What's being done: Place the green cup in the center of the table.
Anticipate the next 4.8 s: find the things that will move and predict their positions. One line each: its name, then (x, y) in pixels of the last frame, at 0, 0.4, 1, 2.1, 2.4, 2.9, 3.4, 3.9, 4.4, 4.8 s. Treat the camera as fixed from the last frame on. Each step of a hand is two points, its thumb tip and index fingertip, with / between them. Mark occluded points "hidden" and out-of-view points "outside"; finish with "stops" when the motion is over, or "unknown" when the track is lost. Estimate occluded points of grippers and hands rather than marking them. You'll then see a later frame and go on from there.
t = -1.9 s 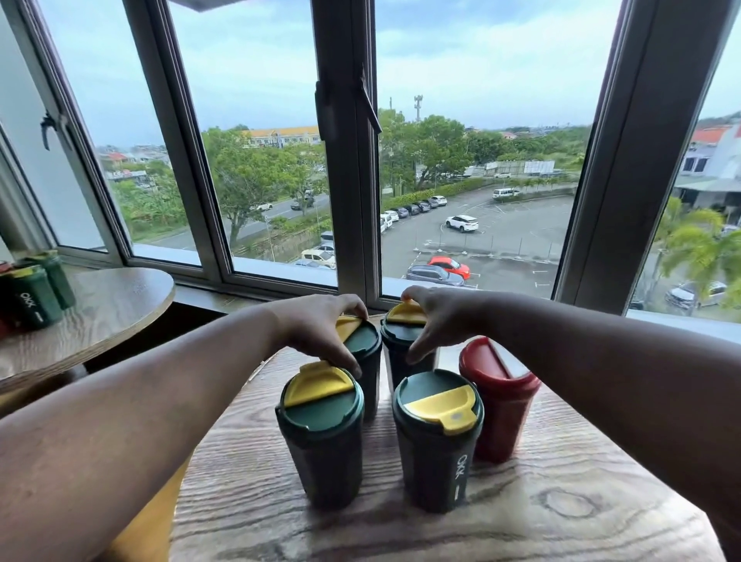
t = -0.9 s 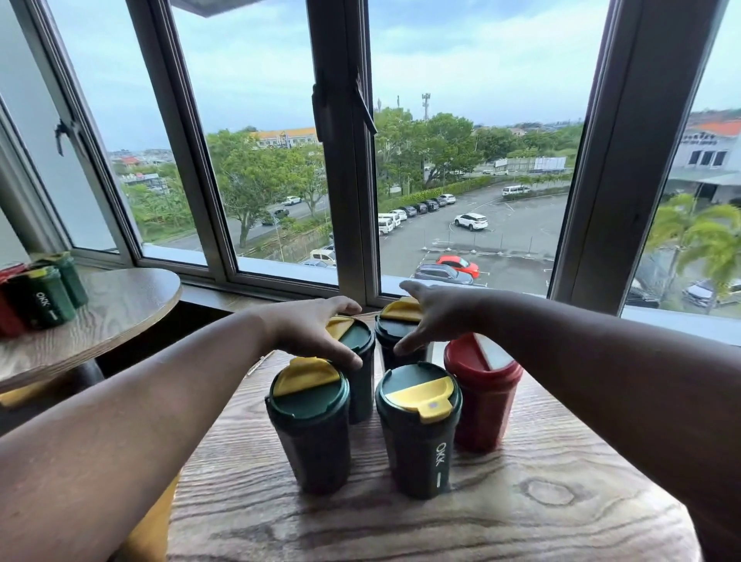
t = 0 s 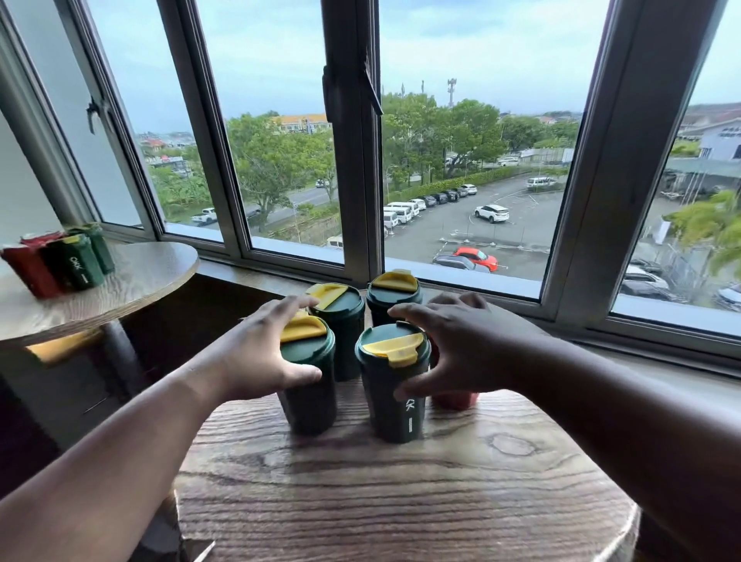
green cup with yellow lid flap: (307, 377) (314, 381) (326, 382) (338, 383) (338, 382) (339, 381) (339, 383) (346, 415) stops
green OKK cup with yellow lid flap: (394, 384) (392, 392) (403, 397) (405, 400) (405, 400) (405, 400) (405, 400) (405, 400) (412, 395) (413, 390)
red cup with white lid flap: (456, 397) (456, 397) (456, 397) (456, 397) (456, 397) (456, 397) (456, 397) (457, 354) (454, 346) (450, 343)
left hand: (323, 379)/(324, 304) (343, 360)/(315, 312) (342, 378)/(327, 305) (359, 377)/(331, 294) (358, 381)/(332, 295) (365, 381)/(333, 297) (365, 377)/(345, 297) (415, 415)/(420, 316) (427, 408)/(431, 307) (428, 403)/(435, 306)
right hand: (396, 395)/(384, 306) (387, 401)/(381, 319) (401, 412)/(396, 326) (398, 412)/(392, 331) (399, 415)/(393, 329) (399, 414)/(394, 332) (411, 410)/(399, 322) (457, 373)/(464, 307) (445, 359)/(448, 310) (442, 353)/(445, 307)

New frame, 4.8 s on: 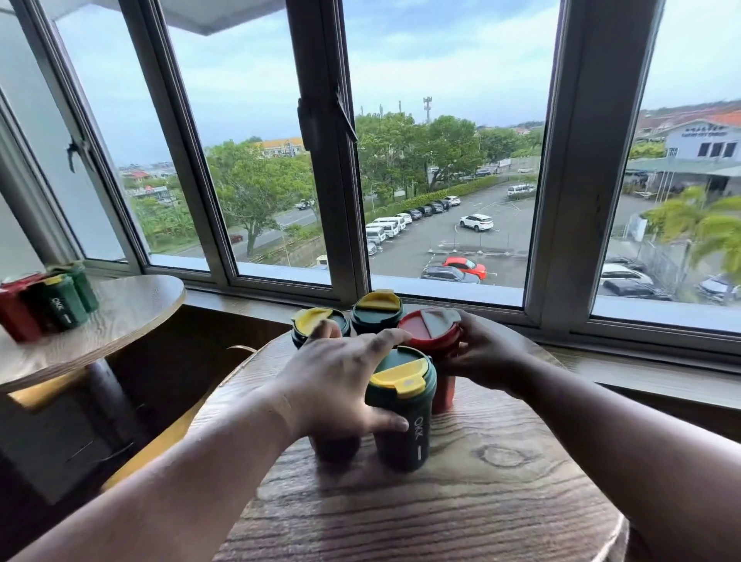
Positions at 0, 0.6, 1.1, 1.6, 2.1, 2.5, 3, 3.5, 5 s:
green cup with yellow lid flap: (335, 440) (335, 440) (335, 440) (330, 399) stops
red cup with white lid flap: (435, 358) (433, 358) (418, 344) (418, 344) (418, 344) (423, 351) (421, 354) (420, 353) (385, 336)
left hand: (416, 421)/(417, 325) (397, 415)/(393, 308) (345, 406)/(328, 320) (345, 398)/(327, 319) (319, 319)/(323, 336) (319, 323)/(325, 339) (320, 322)/(329, 338) (321, 320)/(331, 339) unknown
right hand: (429, 369)/(429, 322) (431, 373)/(432, 318) (399, 390)/(403, 330) (395, 426)/(391, 338) (387, 352)/(394, 322) (413, 337)/(429, 306) (421, 334)/(431, 309) (421, 335)/(430, 306) (373, 336)/(372, 303)

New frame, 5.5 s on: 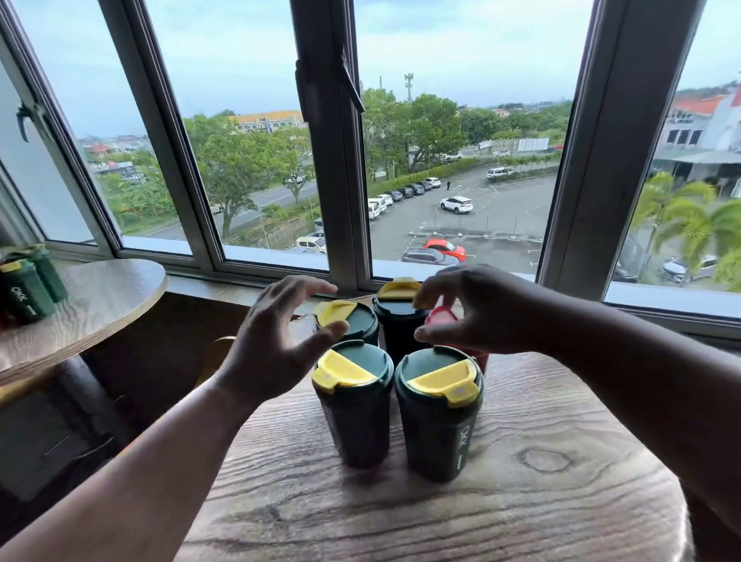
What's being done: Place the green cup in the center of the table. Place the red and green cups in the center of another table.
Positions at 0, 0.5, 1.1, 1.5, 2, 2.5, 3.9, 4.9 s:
green cup with yellow lid flap: (355, 403) (362, 405) (363, 410) (361, 421) (361, 421) (361, 421) hidden hidden
green OKK cup with yellow lid flap: (439, 415) (440, 418) (441, 423) (430, 448) (430, 448) (430, 448) hidden hidden
left hand: (350, 336)/(342, 300) (387, 417)/(400, 357) (381, 413)/(400, 347) (358, 343)/(351, 326) (244, 384)/(235, 369) outside unknown
right hand: (418, 362)/(416, 319) (465, 437)/(419, 339) (446, 442)/(406, 339) (395, 345)/(402, 338) (262, 379)/(269, 367) outside unknown

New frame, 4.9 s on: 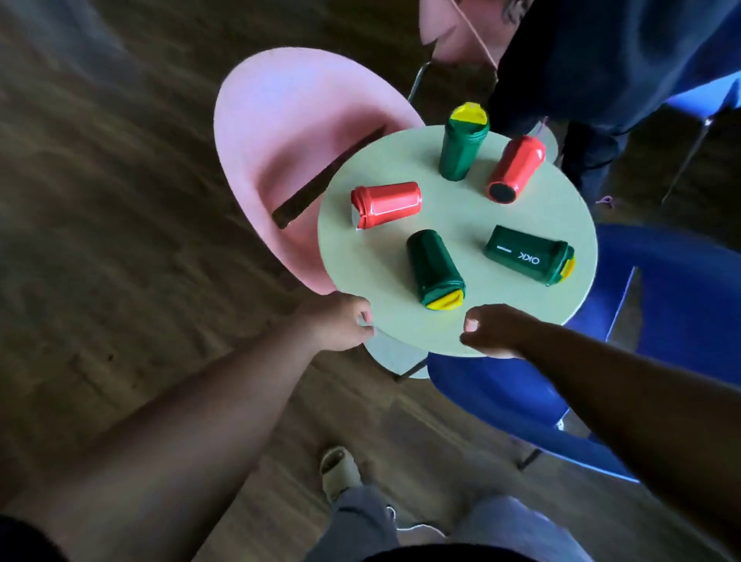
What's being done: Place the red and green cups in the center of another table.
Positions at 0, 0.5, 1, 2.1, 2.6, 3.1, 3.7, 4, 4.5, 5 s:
green cup with yellow lid flap: (435, 270) (438, 268) (446, 261) (437, 187) (440, 185) (411, 160) (405, 123) stops
red cup with white lid flap: (386, 204) (386, 204) (386, 204) (386, 204) (386, 204) (392, 205) (386, 207) (388, 194) (410, 183) (419, 184)
left hand: (374, 328)/(366, 322) (427, 297)/(438, 243) (427, 264)/(450, 235) (427, 221)/(449, 184) (435, 223)/(451, 181) (367, 211)/(383, 187) (361, 212)/(389, 183) (377, 179)/(395, 173) (416, 152)/(406, 164) (417, 156)/(430, 145)
right hand: (462, 335)/(465, 334) (459, 306)/(477, 274) (454, 273)/(463, 258) (456, 208)/(460, 211) (459, 205)/(469, 204) (424, 179)/(433, 171) (376, 196)/(389, 185) (377, 170)/(393, 166) (424, 147)/(428, 168) (440, 156)/(440, 174)

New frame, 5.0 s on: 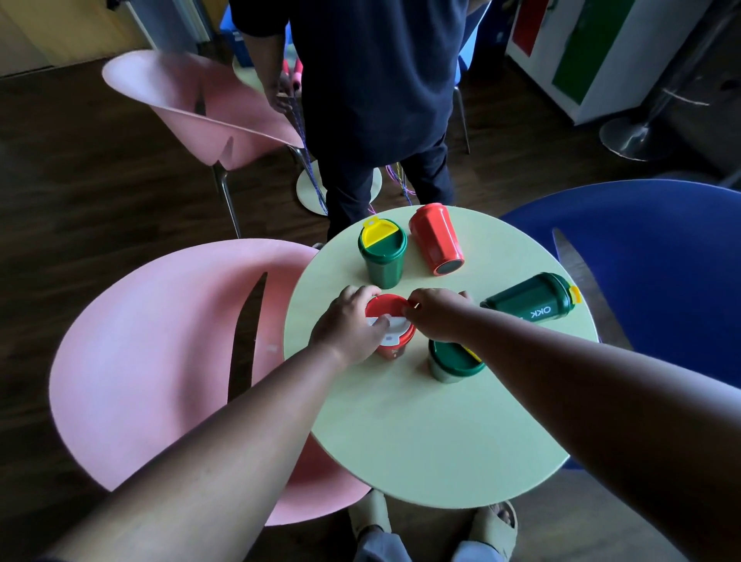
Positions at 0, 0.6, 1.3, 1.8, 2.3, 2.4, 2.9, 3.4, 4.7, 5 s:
red cup with white lid flap: (390, 326) (400, 329) (406, 351) (413, 353) (408, 360) stops
green OKK cup with yellow lid flap: (533, 300) (533, 300) (533, 300) (533, 300) (533, 300) (531, 302) (524, 307) (507, 297) (493, 319) (493, 319)
red cup with white lid flap: (437, 239) (437, 239) (437, 239) (437, 239) (437, 239) (437, 239) (437, 239) (437, 239) (452, 232) (443, 237)
left hand: (386, 315)/(380, 290) (414, 356)/(401, 297) (408, 381)/(417, 319) (430, 386)/(425, 322) (500, 310)/(492, 289) (526, 307)/(520, 283) (555, 307)/(544, 270) (535, 301)/(521, 246) (463, 224)/(445, 204) (448, 226)/(424, 205)
right hand: (407, 299)/(412, 308) (456, 378)/(449, 312) (465, 379)/(464, 307) (438, 375)/(477, 320) (549, 310)/(560, 309) (577, 301)/(582, 301) (567, 284)/(555, 302) (543, 273)/(548, 270) (487, 233)/(487, 241) (465, 223)/(463, 237)

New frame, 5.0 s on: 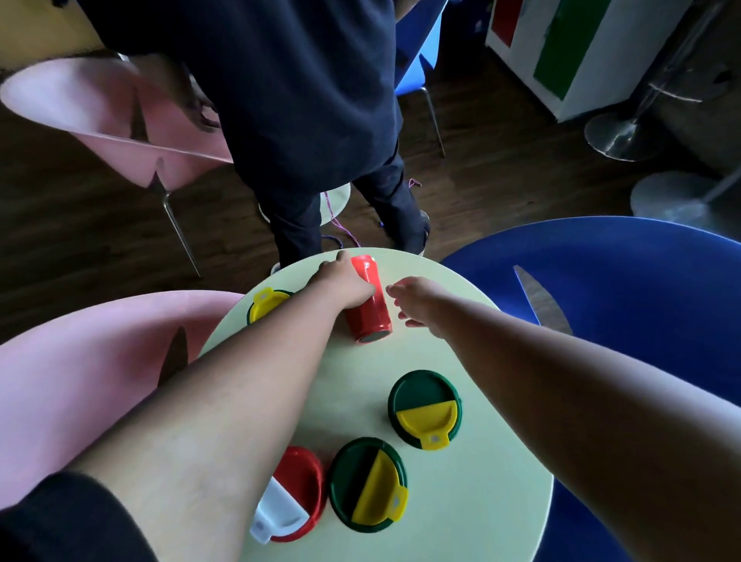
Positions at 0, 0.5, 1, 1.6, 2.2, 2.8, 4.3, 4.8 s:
red cup with white lid flap: (367, 299) (378, 319) (375, 357) (354, 370) (331, 390) (331, 390) (342, 384) (337, 371)
green cup with yellow lid flap: (271, 308) (271, 308) (271, 308) (271, 308) (288, 323) (291, 362) (310, 377) (305, 367)
left hand: (368, 289)/(345, 258) (390, 299)/(364, 285) (385, 371)/(365, 353) (327, 365)/(314, 347) (294, 354)/(261, 288) (299, 396)/(259, 332) (316, 415)/(291, 344) (307, 403)/(287, 333)
right hand: (389, 286)/(389, 300) (402, 285)/(395, 299) (395, 336)/(401, 340) (372, 321)/(388, 305) (291, 318)/(305, 311) (294, 352)/(306, 338) (378, 399)/(334, 328) (356, 393)/(355, 305)

